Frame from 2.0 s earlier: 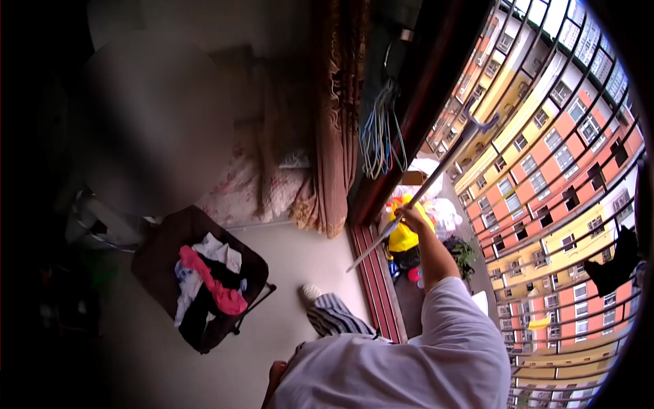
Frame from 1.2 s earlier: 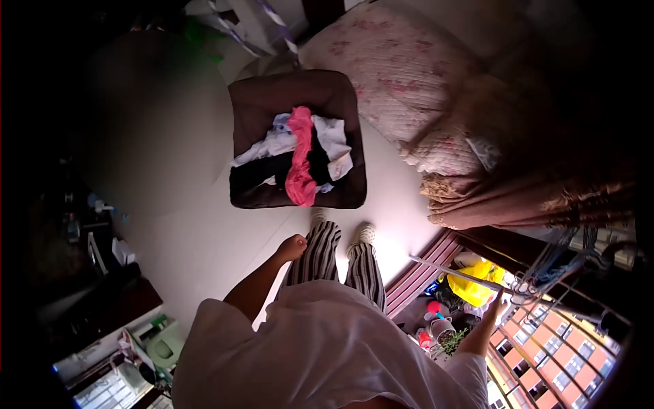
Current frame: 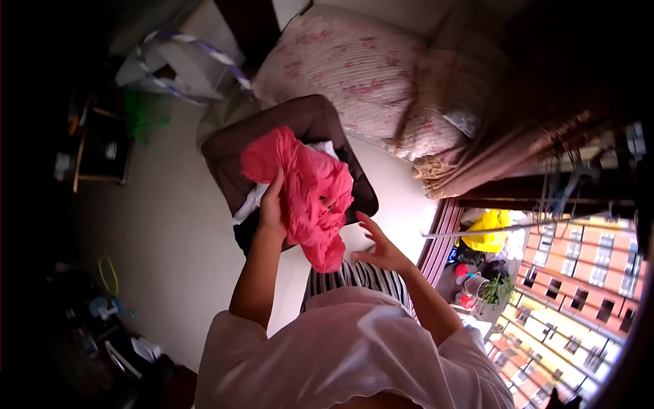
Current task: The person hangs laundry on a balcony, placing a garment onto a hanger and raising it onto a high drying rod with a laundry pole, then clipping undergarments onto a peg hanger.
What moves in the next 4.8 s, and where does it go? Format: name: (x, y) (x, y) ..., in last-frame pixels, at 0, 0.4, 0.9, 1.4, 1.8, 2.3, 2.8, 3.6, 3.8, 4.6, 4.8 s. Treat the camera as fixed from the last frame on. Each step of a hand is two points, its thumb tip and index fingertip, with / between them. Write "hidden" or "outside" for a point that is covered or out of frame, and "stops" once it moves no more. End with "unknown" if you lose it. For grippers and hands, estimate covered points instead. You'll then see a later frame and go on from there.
pink dress: (307, 194) (471, 265) (508, 300) (497, 268) (503, 264) (502, 287) (459, 292) (432, 241) (416, 261) (426, 263) (442, 245)
left hand: (280, 169)/(300, 162) (450, 192)/(451, 176) (485, 292)/(496, 258) (488, 233)/(494, 215) (441, 166)/(432, 170) (470, 285)/(470, 272) (427, 256)/(433, 240) (434, 196)/(438, 190) (424, 178)/(429, 175) (405, 190)/(408, 186) (449, 189)/(457, 181)
right hand: (357, 257)/(363, 220) (489, 264)/(486, 261) (532, 271)/(527, 258) (495, 277)/(500, 264) (541, 279)/(538, 269) (527, 263)/(532, 255) (491, 294)/(495, 290) (483, 247)/(478, 236) (494, 226)/(488, 217) (471, 242)/(471, 232) (448, 278)/(449, 271)

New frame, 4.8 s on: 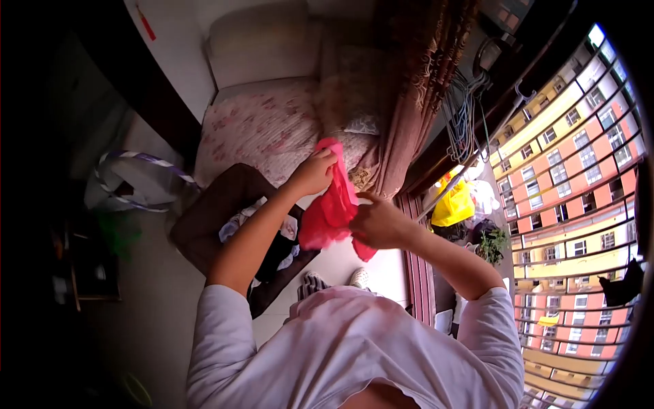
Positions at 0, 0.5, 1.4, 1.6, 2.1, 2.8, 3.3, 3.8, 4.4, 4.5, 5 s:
pink dress: (332, 210) (399, 171) (403, 221) (410, 219) (369, 204) (382, 224) (376, 223) (389, 230) (377, 231) stops
left hand: (331, 172)/(335, 163) (385, 174)/(401, 157) (384, 235)/(370, 219) (378, 234)/(370, 223) (353, 196)/(351, 184) (368, 213)/(365, 201) (361, 222)/(358, 209) (368, 225)/(365, 214) (365, 226)/(363, 215) stops
right hand: (358, 233)/(358, 228) (388, 213)/(393, 201) (417, 166)/(426, 161) (435, 171)/(440, 164) (430, 208)/(424, 204) (451, 148)/(452, 145) (461, 112)/(466, 114) (455, 101)/(454, 100) (453, 107)/(450, 108) (458, 108)/(455, 107) (465, 109)/(463, 108)

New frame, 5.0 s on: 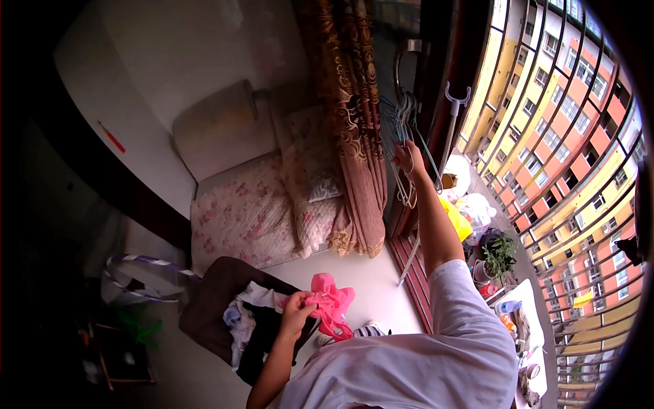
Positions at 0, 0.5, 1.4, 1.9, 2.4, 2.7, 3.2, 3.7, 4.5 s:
pink dress: (330, 304) (327, 309) (397, 209) (353, 245) (332, 269) (337, 270) (338, 278) (326, 268) (341, 296)
blue clothes hanger: (401, 135) (403, 133) (409, 132) (440, 207) (462, 252) (430, 251) (400, 230) (352, 265) (353, 276)
left hand: (315, 306)/(313, 296) (319, 304)/(318, 297) (388, 174)/(384, 174) (361, 204)/(362, 186) (328, 214)/(338, 198) (332, 214)/(340, 202) (337, 215)/(343, 205) (311, 207)/(316, 197) (311, 245)/(320, 240)
right hand: (395, 146)/(395, 145) (397, 148)/(396, 144) (412, 142)/(410, 135) (435, 227)/(439, 221) (457, 257)/(462, 264) (437, 251)/(422, 261) (430, 246)/(415, 259) (369, 274)/(364, 279) (370, 280)/(380, 279)

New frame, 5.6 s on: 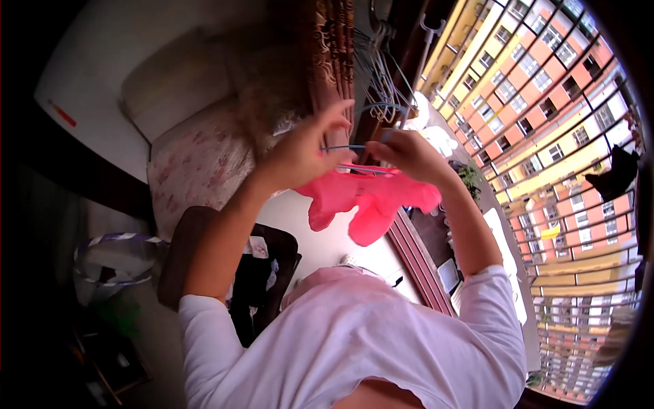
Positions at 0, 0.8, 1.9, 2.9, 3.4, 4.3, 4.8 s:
metal laundry pole with forked tip: (411, 97) (411, 97) (499, 146) (556, 244) (612, 239) hidden hidden
pink dress: (366, 196) (367, 173) (479, 112) (578, 213) (621, 211) hidden hidden
blue clothes hanger: (358, 158) (324, 129) (436, 103) (573, 153) hidden hidden hidden
left hand: (342, 152)/(345, 111) (327, 122)/(329, 124) (437, 101)/(437, 100) (612, 160)/(613, 151) (601, 248)/(600, 236) (579, 294)/(589, 292) (506, 251)/(510, 251)
right hand: (376, 147)/(387, 151) (429, 167)/(425, 162) (468, 161)/(468, 162) (518, 259)/(515, 257) (542, 251)/(549, 250) (560, 296)/(553, 300) unknown

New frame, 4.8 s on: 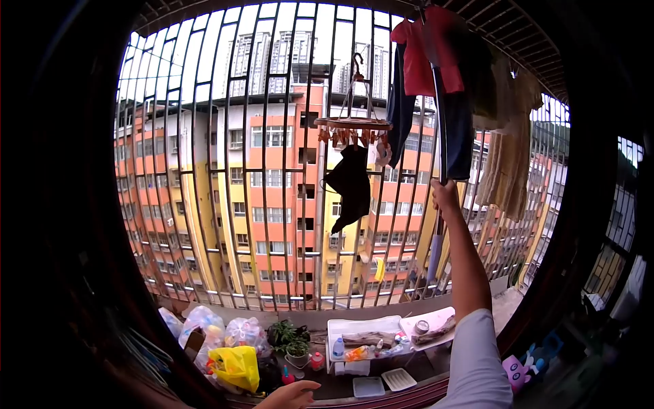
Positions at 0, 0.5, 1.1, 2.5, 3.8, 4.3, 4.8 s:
metal laundry pole with forked tip: (442, 148) (414, 166) (289, 251) (196, 374) (204, 390) stops
pink dress: (427, 53) (399, 61) (399, 61) hidden hidden hidden hidden
left hand: (311, 395)/(318, 387) (291, 405)/(296, 397) (277, 397)/(265, 383) outside unknown
right hand: (433, 180)/(438, 187) (403, 208)/(407, 213) outside (195, 367)/(187, 363) outside outside outside

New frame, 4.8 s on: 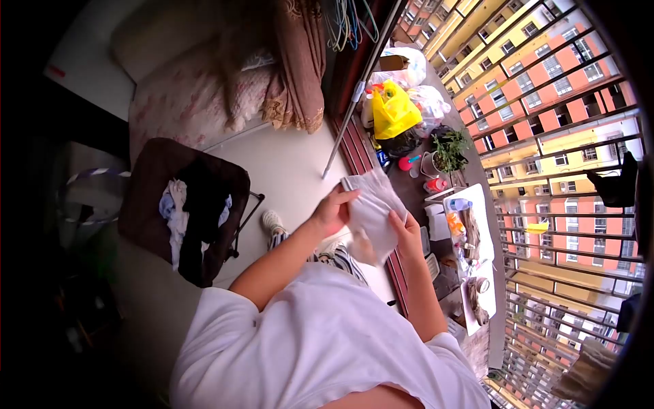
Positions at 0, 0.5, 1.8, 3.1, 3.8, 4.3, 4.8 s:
white sock: (373, 213) (392, 214) (419, 257) (531, 212) (548, 174) (557, 164) (581, 129)
white sock: hidden hidden (211, 141) (525, 202) (560, 171) (568, 136) (589, 106)
left hand: (356, 191)/(365, 181) (212, 196)/(211, 194) (188, 150)/(194, 148) (532, 208)/(527, 207) (574, 170)/(569, 166) (577, 139)/(576, 135) (605, 120)/(606, 117)
right hand: (390, 212)/(383, 210) (357, 232)/(361, 225) (444, 275)/(445, 278) (565, 213)/(558, 202) (579, 189)/(579, 187) (588, 163)/(590, 161) (633, 157)/(633, 157)

